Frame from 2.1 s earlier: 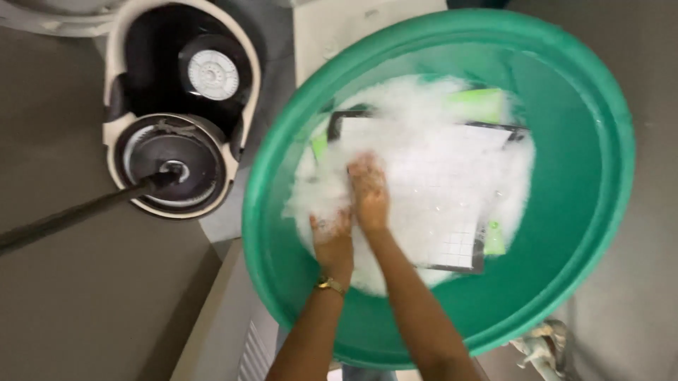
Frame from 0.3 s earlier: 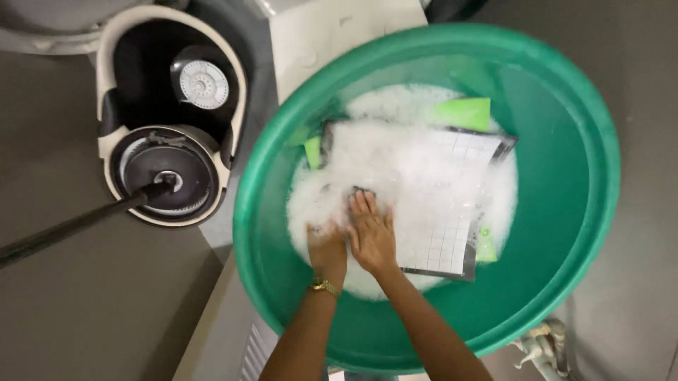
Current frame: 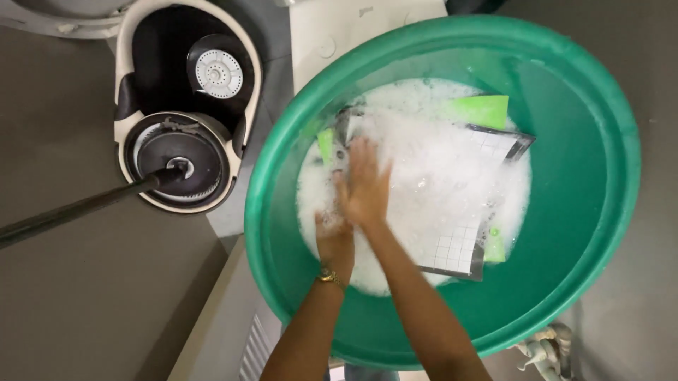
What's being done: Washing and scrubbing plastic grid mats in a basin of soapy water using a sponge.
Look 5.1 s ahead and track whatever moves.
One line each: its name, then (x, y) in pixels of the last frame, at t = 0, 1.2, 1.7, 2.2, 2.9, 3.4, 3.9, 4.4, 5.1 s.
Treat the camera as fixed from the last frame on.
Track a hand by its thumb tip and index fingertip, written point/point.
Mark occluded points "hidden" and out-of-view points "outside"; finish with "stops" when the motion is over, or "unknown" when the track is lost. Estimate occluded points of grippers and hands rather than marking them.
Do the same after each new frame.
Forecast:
white grid mat with black border: (415, 196) (415, 195) (412, 194) (408, 194) (410, 183) (407, 182) (399, 187) (407, 187) (414, 196)
small dark square sponge: (386, 203) (430, 228) (461, 199) (451, 215) (437, 238) (440, 219) hidden hidden (463, 177)
left hand: (349, 223)/(344, 208) (354, 218)/(356, 201) (353, 223)/(348, 215) (350, 227)/(345, 216) (348, 231)/(344, 219) (316, 221)/(326, 209) (319, 233)/(333, 209) (359, 241)/(346, 211) (356, 146)/(359, 139)
right hand: (335, 179)/(349, 149) (416, 236)/(429, 227) (445, 204)/(472, 192) (382, 225)/(405, 204) (414, 245)/(444, 232) (419, 227)/(430, 218) (422, 176)/(431, 184) (446, 154)/(466, 140) (454, 178)/(471, 163)

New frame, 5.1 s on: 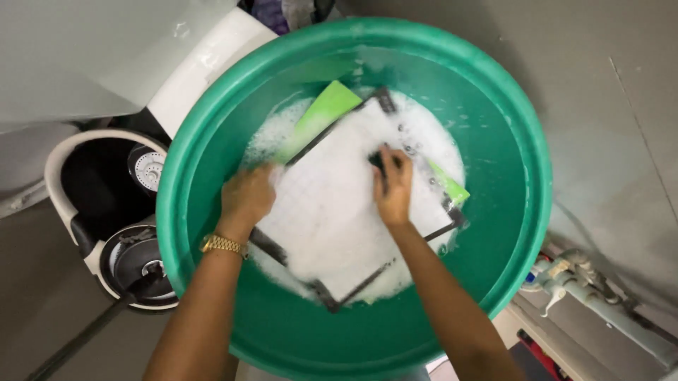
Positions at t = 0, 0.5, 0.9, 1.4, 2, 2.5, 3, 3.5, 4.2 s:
white grid mat with black border: (347, 201) (365, 215) (367, 213) (370, 219) (367, 217) (369, 214) (369, 199) (366, 203) (325, 228)
small dark square sponge: (380, 163) (345, 150) (325, 160) (358, 110) (352, 105) (372, 149) (392, 192) (411, 234) (369, 333)
left hand: (272, 182)/(276, 173) (283, 210)/(284, 214) (289, 211)/(287, 218) (284, 208)/(288, 218) (280, 208)/(282, 216) (282, 210)/(284, 215) (285, 209)/(281, 213) (308, 236)/(300, 229) (276, 313)/(270, 289)
right hand: (374, 168)/(380, 147) (343, 160)/(341, 146) (341, 160)/(333, 144) (331, 161)/(328, 155) (343, 137)/(343, 130) (334, 201)/(331, 183) (370, 190)/(368, 178) (424, 242)/(422, 240) (347, 325)/(352, 306)

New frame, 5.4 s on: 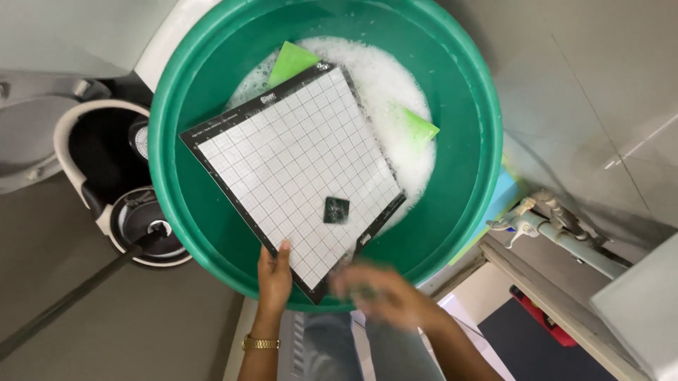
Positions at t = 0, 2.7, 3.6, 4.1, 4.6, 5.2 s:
white grid mat with black border: (297, 169) (328, 140) (333, 129) (346, 132) (338, 133) (343, 132)
small dark square sponge: (337, 211) (332, 196) (305, 153) (290, 187) (280, 163) (277, 93)
left hand: (285, 241)/(278, 229) (294, 216)/(285, 207) (322, 225)/(299, 200) (317, 235)/(308, 209) (319, 236)/(304, 205) (327, 243)/(312, 205)
right hand: (340, 280)/(335, 265) (339, 208)/(326, 194) (311, 159)/(304, 153) (288, 186)/(293, 187) (287, 167)/(288, 166) (283, 110)/(286, 113)

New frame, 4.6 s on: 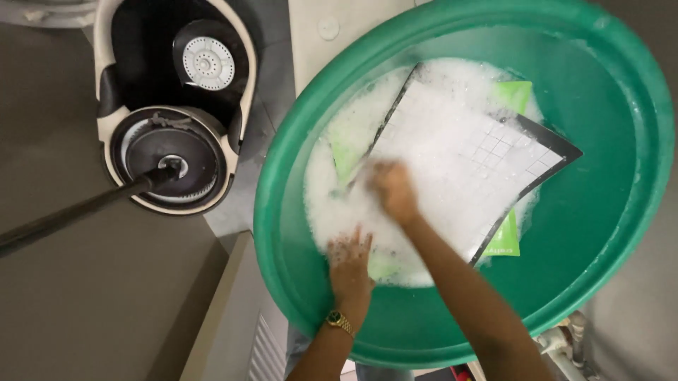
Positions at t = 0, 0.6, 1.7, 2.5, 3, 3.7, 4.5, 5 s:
white grid mat with black border: (450, 175) (452, 175) (426, 194) (426, 184) (423, 185) (409, 183) (418, 178) (420, 169)
small dark square sponge: (375, 175) (411, 98) (489, 203) (381, 150) (446, 229) hidden hidden hidden
left hand: (365, 266)/(370, 228) (364, 273)/(373, 229) (388, 238)/(383, 180) (387, 238)/(365, 227) (393, 241)/(377, 245) (390, 238)/(363, 210) (386, 234)/(373, 237) (403, 233)/(394, 253)
right hand: (371, 178)/(371, 177) (400, 116)/(400, 122) (486, 205)/(484, 196) (378, 154)/(374, 147) (446, 226)/(435, 223) (466, 156)/(469, 149) (439, 192)/(463, 172) (416, 234)/(449, 222)

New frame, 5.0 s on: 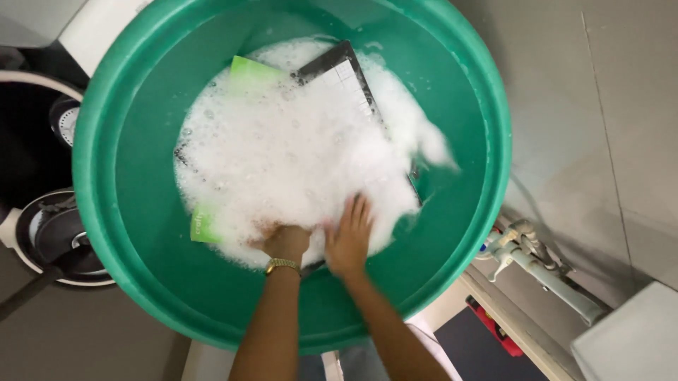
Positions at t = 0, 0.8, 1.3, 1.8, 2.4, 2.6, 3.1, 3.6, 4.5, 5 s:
white grid mat with black border: (302, 159) (310, 163) (317, 173) (302, 192) (287, 219) (283, 234) (281, 219) (282, 182) (285, 191) (280, 186)
small dark square sponge: hidden (372, 203) (367, 212) (364, 234) (308, 190) (300, 200) (330, 167) (349, 219) (358, 209) (355, 209)
left hand: (294, 229)/(299, 249) (245, 162)/(228, 173) (254, 172)/(222, 180) (252, 245)/(240, 225) (273, 301)/(261, 290) (270, 311)/(254, 301) (256, 294)/(226, 275) (334, 232)/(327, 178) (316, 207)/(324, 179) (316, 205)/(321, 183)
right hand: (336, 217)/(362, 193) (359, 212)/(373, 193) (359, 218)/(369, 201) (352, 235)/(362, 222) (293, 214)/(304, 180) (289, 224)/(284, 199) (326, 182)/(318, 161) (344, 228)/(351, 205) (349, 203)/(360, 179) (348, 166)/(359, 141)

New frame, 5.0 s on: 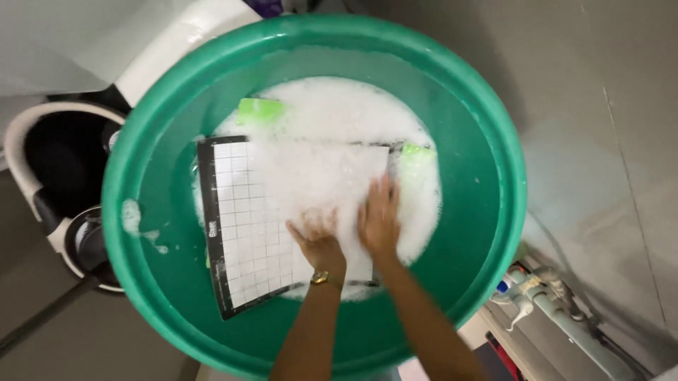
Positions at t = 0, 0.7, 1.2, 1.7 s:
small dark square sponge: (368, 246) (364, 245) (366, 256) (312, 258)
left hand: (328, 239)/(336, 216) (331, 244)/(329, 228) (340, 249)/(332, 216) (284, 245)/(273, 212)
right hand: (364, 203)/(377, 179) (356, 242)/(361, 217) (358, 251)/(377, 231) (310, 270)/(308, 256)

